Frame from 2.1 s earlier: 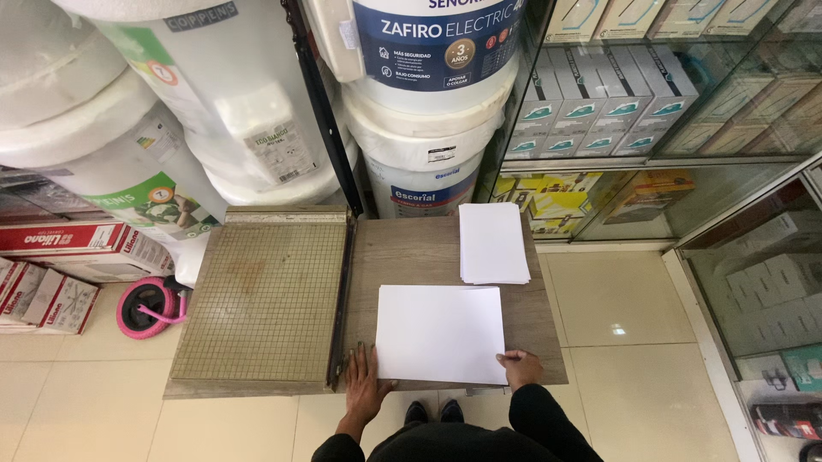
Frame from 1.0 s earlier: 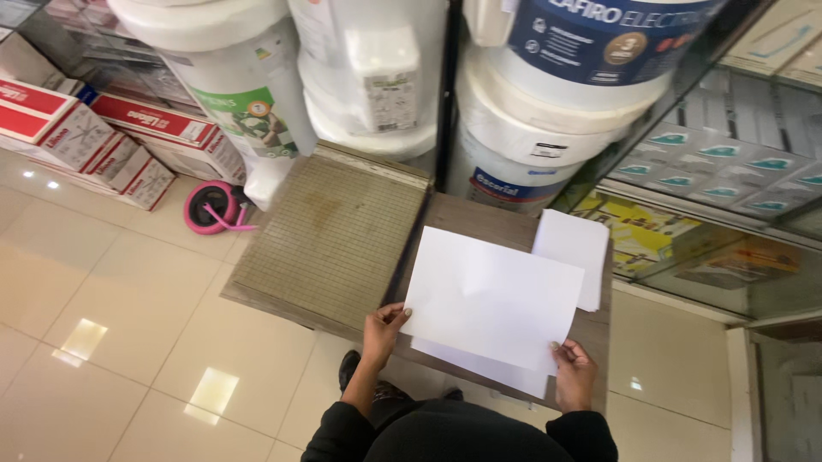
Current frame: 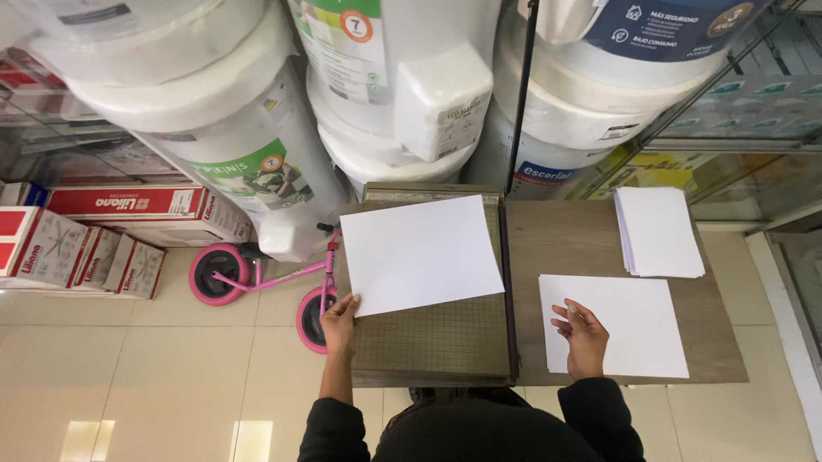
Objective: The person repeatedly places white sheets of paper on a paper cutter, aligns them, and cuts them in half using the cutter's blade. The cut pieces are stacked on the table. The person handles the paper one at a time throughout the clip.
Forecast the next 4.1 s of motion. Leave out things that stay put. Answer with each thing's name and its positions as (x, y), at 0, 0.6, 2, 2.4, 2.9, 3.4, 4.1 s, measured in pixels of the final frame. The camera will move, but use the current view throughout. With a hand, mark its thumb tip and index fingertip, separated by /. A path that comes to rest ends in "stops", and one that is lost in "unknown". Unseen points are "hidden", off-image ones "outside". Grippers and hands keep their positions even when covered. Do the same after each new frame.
white paper sheet: (421, 254) (439, 255) (503, 252) (501, 249) (502, 248) (502, 249) (500, 240)
left hand: (358, 296)/(356, 291) (383, 276)/(376, 273) (447, 278)/(444, 235) (445, 276)/(443, 233) (446, 275)/(444, 232) (444, 272)/(444, 232) (440, 267)/(440, 222)
right hand: (571, 307)/(566, 301) (523, 278)/(522, 276) (561, 270)/(567, 261) (557, 266)/(562, 259) (559, 264)/(564, 256) (558, 264)/(563, 257) (571, 32)/(575, 18)

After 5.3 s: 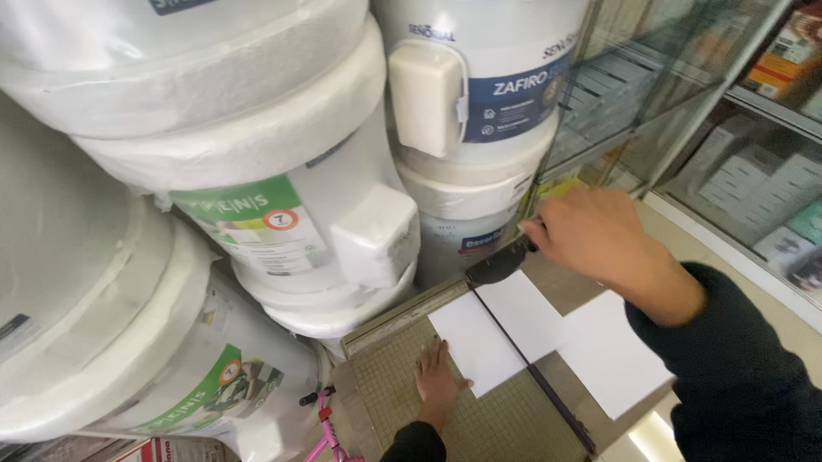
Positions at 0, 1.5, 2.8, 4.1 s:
white paper sheet: (498, 330) (483, 339) (473, 340) (502, 325)
black paper cutter blade arm: (511, 254) (560, 380) (428, 169) (439, 209)
left hand: (469, 382)/(442, 340) (476, 379)/(449, 338) (467, 385)/(437, 341) (505, 366)/(470, 332)
right hand: (525, 225)/(563, 230) outside (409, 129)/(404, 79) (540, 333)/(539, 328)

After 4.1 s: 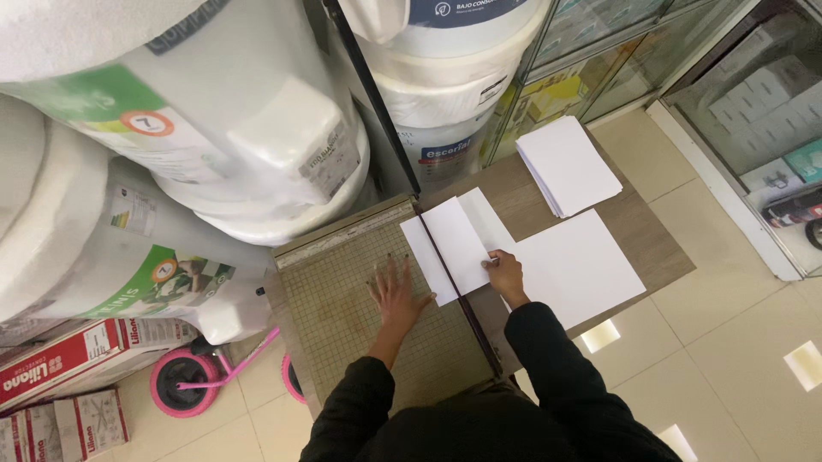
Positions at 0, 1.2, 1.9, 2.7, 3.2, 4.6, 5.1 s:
white paper sheet: (448, 250) (488, 217) (490, 208) stops
white paper sheet: hidden hidden hidden (565, 289) (573, 292) (585, 290) (581, 273)
stack of large white sheets: (573, 268) (573, 268) (564, 277) (575, 293) (585, 296) (572, 316) (572, 316)
left hand: (437, 297)/(407, 259) (503, 238)/(473, 215) (527, 305)/(489, 281) (553, 328)/(505, 300) (555, 327)/(509, 299) (545, 323)/(511, 304) (520, 303)/(512, 299)
right hand: (485, 262)/(485, 256) (520, 231)/(516, 211) (594, 273)/(621, 255) (601, 295)/(621, 276) (608, 299)/(625, 275) (662, 312)/(663, 310) (659, 296)/(659, 291)

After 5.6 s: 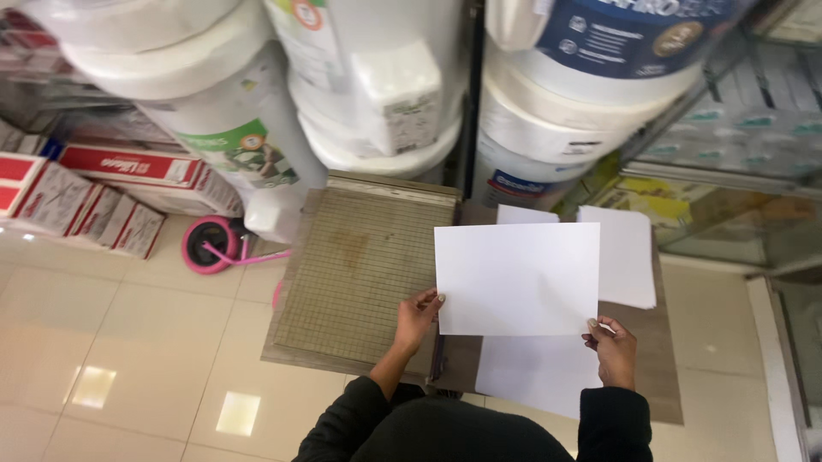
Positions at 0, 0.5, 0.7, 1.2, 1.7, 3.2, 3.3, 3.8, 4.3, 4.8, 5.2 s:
white paper sheet: (518, 278) (427, 258) (391, 254) (357, 255) (390, 259) (454, 247) (454, 247) (454, 246) (452, 245) (448, 242) (443, 238)
left hand: (442, 296)/(440, 289) (353, 281)/(352, 276) (322, 272)/(322, 269) (294, 257)/(296, 253) (326, 253)/(329, 249) (388, 266)/(396, 223) (389, 266)/(396, 223) (388, 264)/(395, 222) (387, 263)/(395, 222) (384, 261)/(392, 219) (382, 263)/(390, 216)
right hand: (589, 319)/(593, 318) (501, 293)/(505, 289) (460, 286)/(464, 283) (440, 299)/(449, 297) (459, 287)/(470, 284) (512, 276)/(519, 269) (512, 275)/(520, 268) (513, 273)/(521, 268) (509, 270)/(516, 264) (516, 257)/(524, 254) (534, 115)/(540, 105)

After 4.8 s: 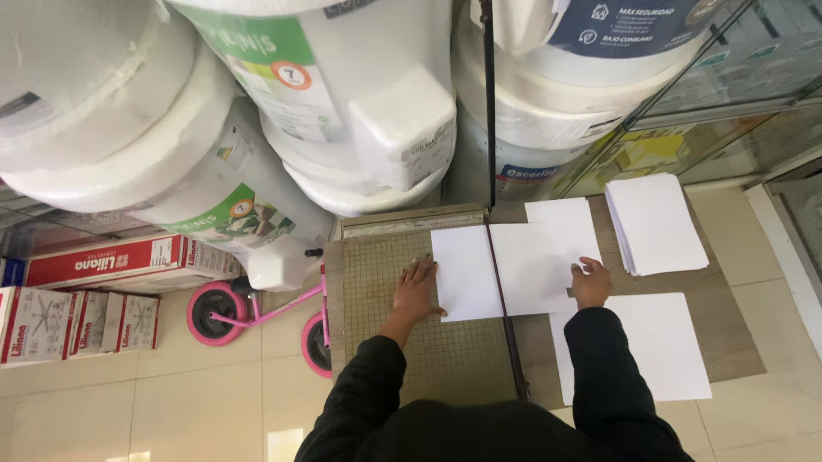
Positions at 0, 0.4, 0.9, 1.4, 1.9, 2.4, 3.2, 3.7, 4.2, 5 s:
white paper sheet: (501, 271) (503, 274) (499, 262) (500, 275) (502, 275) (504, 278) (475, 280) (474, 283) (471, 281) (471, 274)
black paper cutter blade arm: (491, 103) (491, 103) (502, 58) (512, 74) (540, 224) (545, 334) (532, 341) (534, 356) (544, 335) (502, 64)
left hand: (444, 315)/(437, 266) (446, 320)/(436, 264) (441, 290)/(442, 266) (450, 320)/(439, 266) (450, 318)/(438, 265) (454, 319)/(442, 265) (453, 319)/(442, 265) (454, 322)/(442, 267) (452, 320)/(441, 267) (450, 317)/(438, 260)
right hand: (574, 265)/(580, 258) (589, 128)/(592, 115) outside outside (592, 186)/(608, 203) (586, 439)/outside (551, 461)/outside outside (554, 383)/(588, 359) (499, 52)/(501, 17)

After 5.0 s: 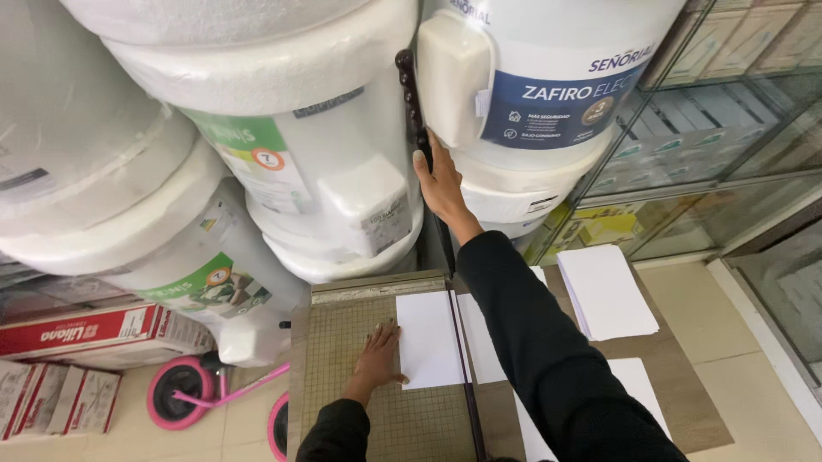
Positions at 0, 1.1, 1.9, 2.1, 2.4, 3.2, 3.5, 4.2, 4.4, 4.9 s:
white paper sheet: (537, 276) (537, 276) (537, 276) (537, 276) (537, 276) (518, 313) stops
white paper sheet: (429, 339) (443, 348) (489, 339) (488, 341) (488, 341) (507, 319) (510, 318) (518, 316) stops
black paper cutter blade arm: (425, 160) (439, 177) stops
stack of large white sheets: (623, 391) (623, 391) (623, 391) (623, 391) (623, 391) (623, 391) (623, 391) (623, 391) (608, 431) (604, 437)
white half sheet of paper: (480, 340) (480, 340) (495, 340) (493, 341) (494, 340) (509, 319) (511, 318) (518, 316) stops
left hand: (408, 383)/(398, 326) (430, 394)/(414, 338) (513, 399)/(476, 355) (510, 394)/(468, 361) (512, 386)/(473, 362) (522, 372)/(494, 340) (515, 361)/(483, 329) (526, 395)/(488, 358) (539, 429)/(501, 390) outside/(518, 426)
right hand: (417, 153)/(427, 127) (464, 359)/(475, 345) (507, 354)/(525, 348) (507, 356)/(519, 347) (516, 357)/(529, 344) (526, 351)/(537, 326) (532, 358)/(541, 326) (584, 354)/(591, 337) (640, 394)/(651, 381) (652, 449)/(666, 439)

